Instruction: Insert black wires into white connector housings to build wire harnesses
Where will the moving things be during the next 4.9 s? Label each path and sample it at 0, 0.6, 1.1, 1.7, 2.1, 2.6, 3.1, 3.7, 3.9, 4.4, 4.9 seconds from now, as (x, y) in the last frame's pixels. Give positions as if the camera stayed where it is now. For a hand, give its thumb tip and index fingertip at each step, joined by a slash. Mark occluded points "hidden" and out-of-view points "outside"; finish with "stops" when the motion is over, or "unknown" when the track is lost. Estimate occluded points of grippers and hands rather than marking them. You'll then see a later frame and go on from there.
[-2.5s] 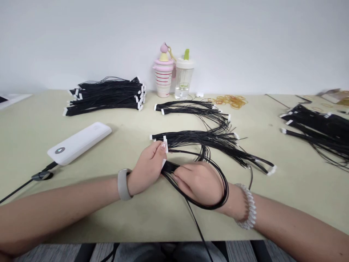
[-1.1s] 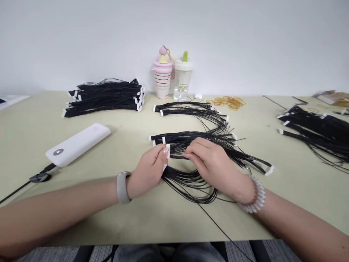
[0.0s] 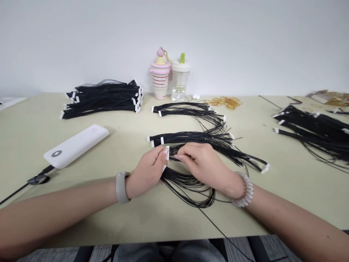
black wire harness with white connectors: (190, 180) (189, 162) (190, 165) (188, 164) (187, 162) (188, 162) (189, 171) (190, 174) (189, 179) (189, 180) (189, 183)
left hand: (167, 150)/(162, 164) (159, 141)/(160, 156) (159, 142)/(160, 156) (159, 142)/(159, 158) (157, 141)/(159, 157) (159, 141)/(160, 156) (162, 144)/(160, 160) (164, 146)/(161, 162) (165, 147)/(161, 164) (167, 149)/(162, 165) (169, 151)/(163, 166)
right hand: (182, 156)/(180, 161) (200, 151)/(220, 148) unknown

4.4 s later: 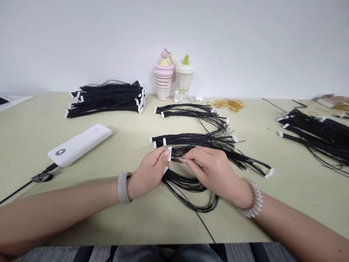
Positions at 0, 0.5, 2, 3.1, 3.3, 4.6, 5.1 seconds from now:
black wire harness with white connectors: (191, 183) (191, 185) (190, 173) (190, 180) (189, 181) (191, 184) (193, 185)
right hand: (187, 161)/(184, 164) (186, 161)/(184, 165) (216, 132)/(212, 129) (189, 156)/(187, 162) (189, 156)/(188, 162) (190, 158)/(189, 162) (192, 159)/(190, 164)

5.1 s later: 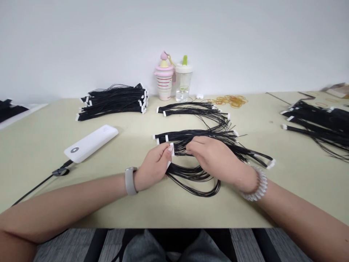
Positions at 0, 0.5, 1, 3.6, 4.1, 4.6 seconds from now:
black wire harness with white connectors: (194, 174) (195, 175) (192, 176) (113, 97) (80, 85) (112, 79)
left hand: (172, 147)/(168, 160) (172, 148)/(167, 161) (172, 148)/(168, 161) (122, 106)/(122, 101) (104, 81)/(99, 80) (131, 72)/(128, 74)
right hand: (192, 151)/(191, 156) (190, 148)/(189, 153) (187, 154)/(187, 159) (191, 140)/(191, 137) stops

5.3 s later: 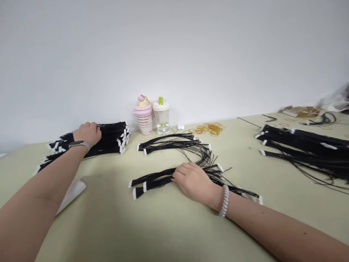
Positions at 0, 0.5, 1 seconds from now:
black wire harness with white connectors: (93, 130) (84, 129) hidden
left hand: (101, 130)/(97, 128) (78, 136)/(72, 136) unknown

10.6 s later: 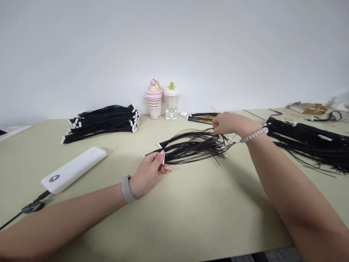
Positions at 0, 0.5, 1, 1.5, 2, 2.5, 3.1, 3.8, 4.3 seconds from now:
black wire bundle with white connectors and loose ends: (195, 151) (199, 143) (198, 145) (196, 144) (195, 144) (197, 146) (199, 145) (201, 151) (193, 210)
left hand: (167, 154)/(163, 164) (158, 146)/(156, 156) (171, 165)/(165, 161) (169, 154)/(160, 162) (159, 142)/(165, 158) (171, 159)/(164, 164) (173, 156)/(166, 158) (163, 148)/(164, 157) (171, 169)/(171, 185)
right hand: (219, 131)/(220, 132) (248, 101)/(250, 101) (239, 95)/(247, 97) (246, 90)/(251, 91) (256, 75)/(260, 77) (260, 70)/(265, 77) outside/(311, 20) (240, 94)/(246, 64) (183, 185)/(178, 188)

